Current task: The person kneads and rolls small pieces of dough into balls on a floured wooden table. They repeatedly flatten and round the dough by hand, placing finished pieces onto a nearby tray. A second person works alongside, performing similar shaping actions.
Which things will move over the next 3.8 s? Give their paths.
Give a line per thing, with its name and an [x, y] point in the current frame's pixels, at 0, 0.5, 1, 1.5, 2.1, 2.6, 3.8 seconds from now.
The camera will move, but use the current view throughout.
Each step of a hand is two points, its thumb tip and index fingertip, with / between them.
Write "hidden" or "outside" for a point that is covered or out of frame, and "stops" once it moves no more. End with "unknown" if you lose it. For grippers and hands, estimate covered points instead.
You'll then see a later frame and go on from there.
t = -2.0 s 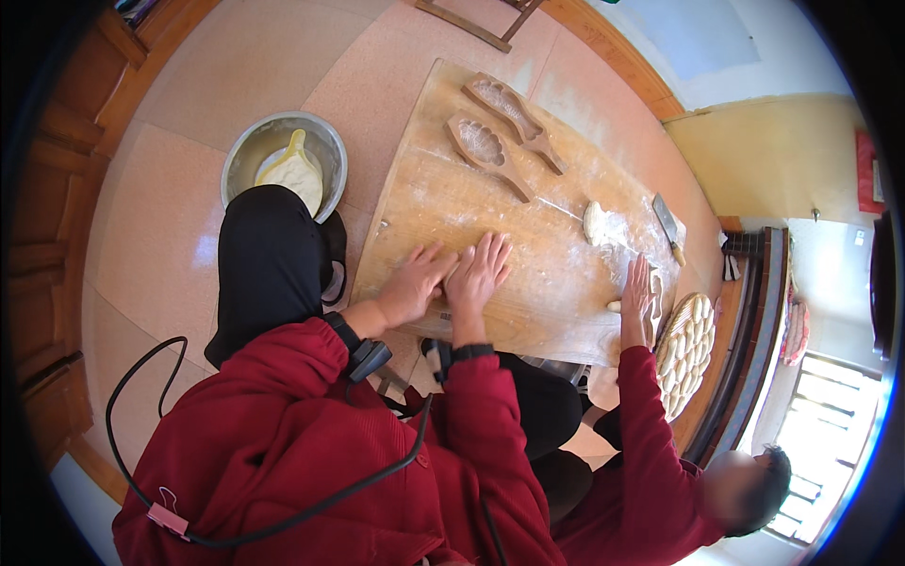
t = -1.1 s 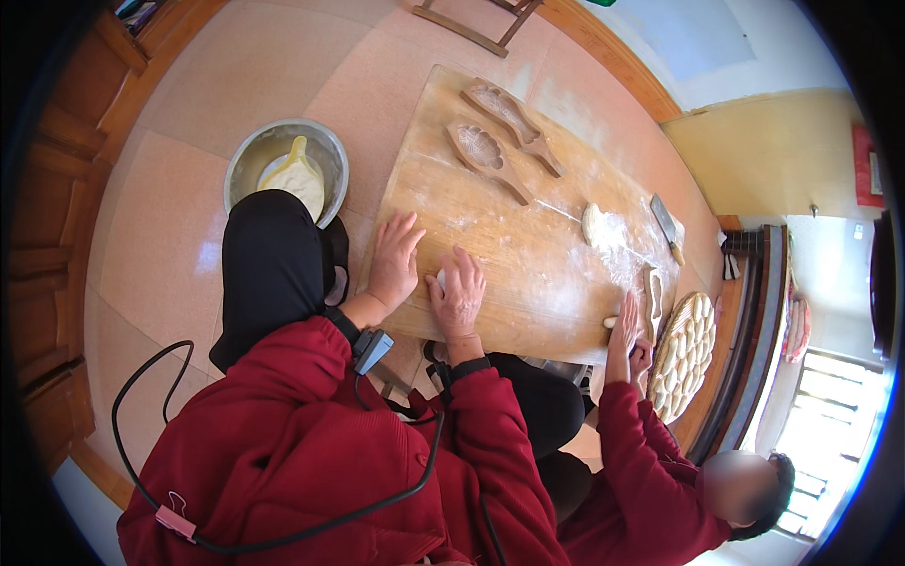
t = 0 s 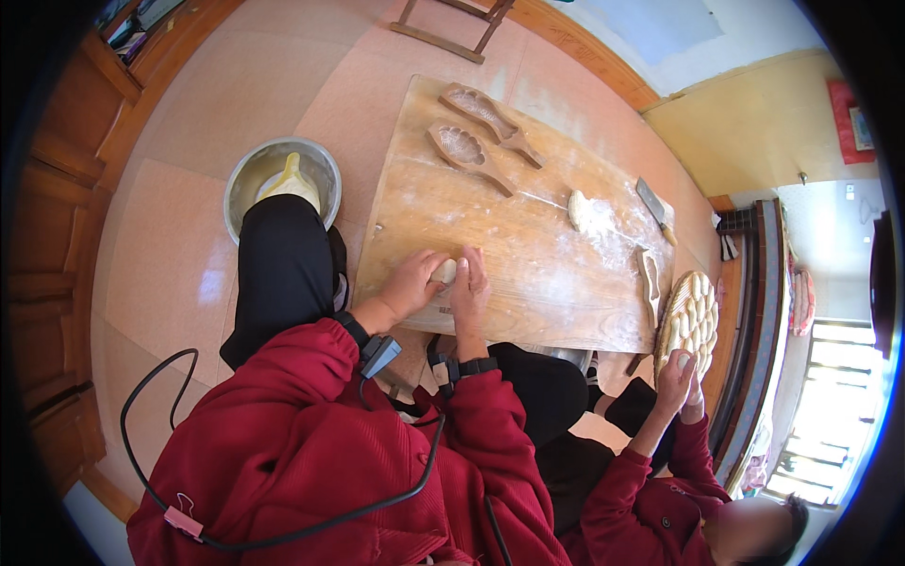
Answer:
left hand: [441, 288]/[446, 254] [435, 283]/[439, 248] [428, 278]/[433, 241] [432, 277]/[437, 243] [443, 298]/[447, 257] stops
right hand: [456, 262]/[460, 246] [453, 232]/[465, 214] [452, 241]/[469, 226] [459, 243]/[478, 227] [459, 255]/[470, 235] [460, 257]/[467, 239] [464, 246]/[472, 226]

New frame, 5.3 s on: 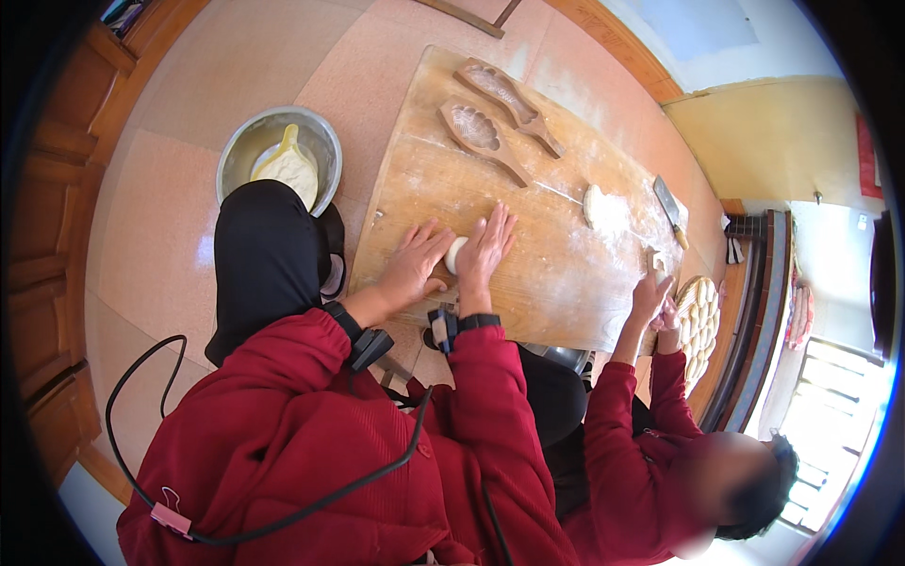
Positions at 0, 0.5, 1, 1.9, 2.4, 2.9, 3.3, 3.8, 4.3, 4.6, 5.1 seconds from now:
small white dough piece: [457, 256] [460, 247] [470, 244] [493, 262] [486, 251] [486, 263] [494, 252] [503, 238] [473, 275] [475, 271] [479, 265]
left hand: [441, 281]/[459, 237] [426, 255]/[441, 215] [394, 229]/[403, 194] [395, 227]/[406, 197] stops
right hand: [479, 223]/[499, 206] [477, 211]/[497, 197] [461, 233]/[479, 218] [512, 241]/[526, 227] [500, 212]/[508, 216] [482, 239]/[494, 240] [481, 254]/[509, 241] [511, 206]/[536, 195] [458, 273]/[487, 249] [497, 219]/[531, 208] [468, 265]/[495, 243]

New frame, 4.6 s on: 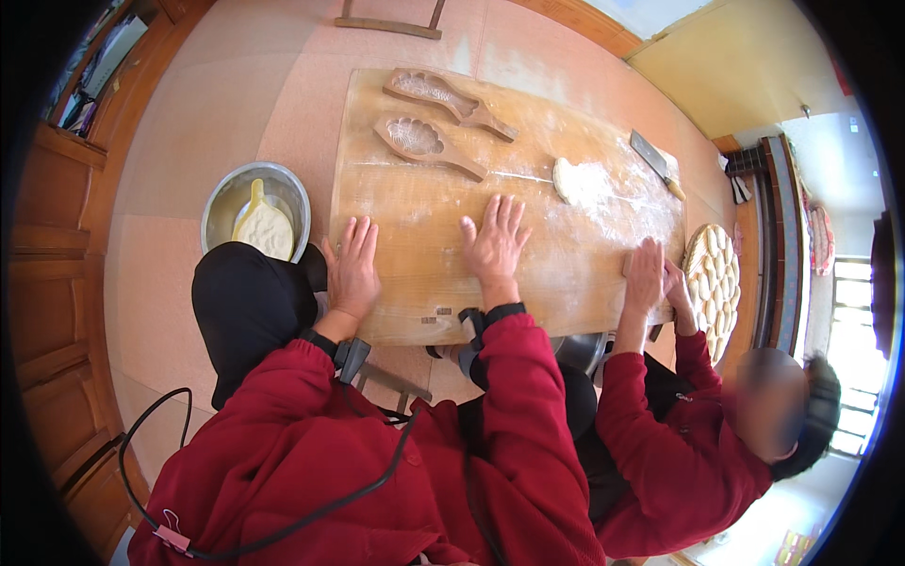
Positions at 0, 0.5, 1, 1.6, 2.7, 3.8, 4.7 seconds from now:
small white dough piece: [456, 278] [459, 271] hidden hidden [405, 273] [427, 261] [483, 229]
left hand: [364, 259]/[372, 226] [370, 257]/[374, 225] [431, 294]/[436, 259] [443, 249]/[458, 214] [412, 312]/[422, 260] [385, 258]/[373, 215] [382, 263]/[363, 222]
right hand: [467, 220]/[501, 199] [448, 273]/[469, 245] [477, 271]/[510, 256] [474, 268]/[511, 257] [479, 269]/[511, 257] [450, 269]/[480, 250] [488, 183]/[533, 167]

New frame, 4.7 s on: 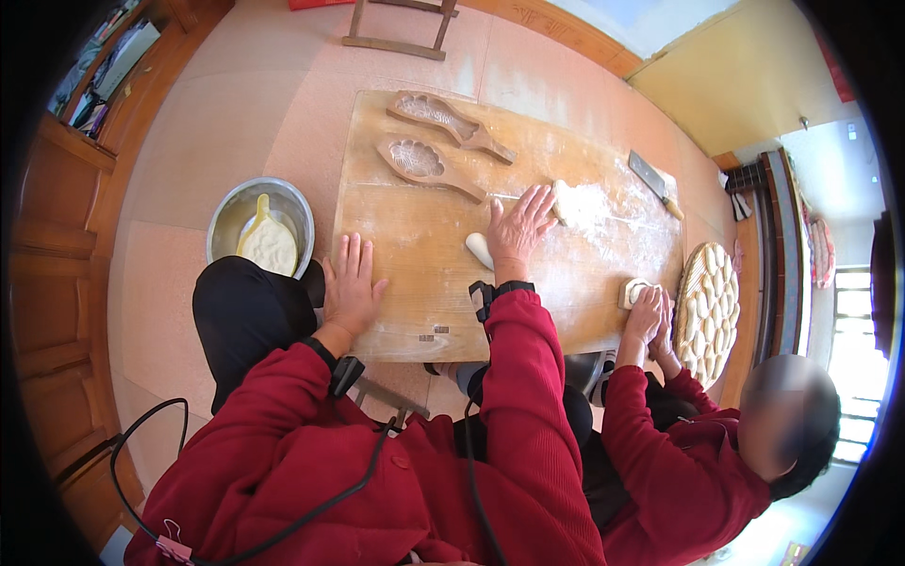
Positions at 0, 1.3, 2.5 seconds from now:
small white dough piece: [482, 250] [459, 302] hidden
right hand: [488, 205]/[531, 189] [449, 300]/[475, 269] [472, 232]/[508, 213]

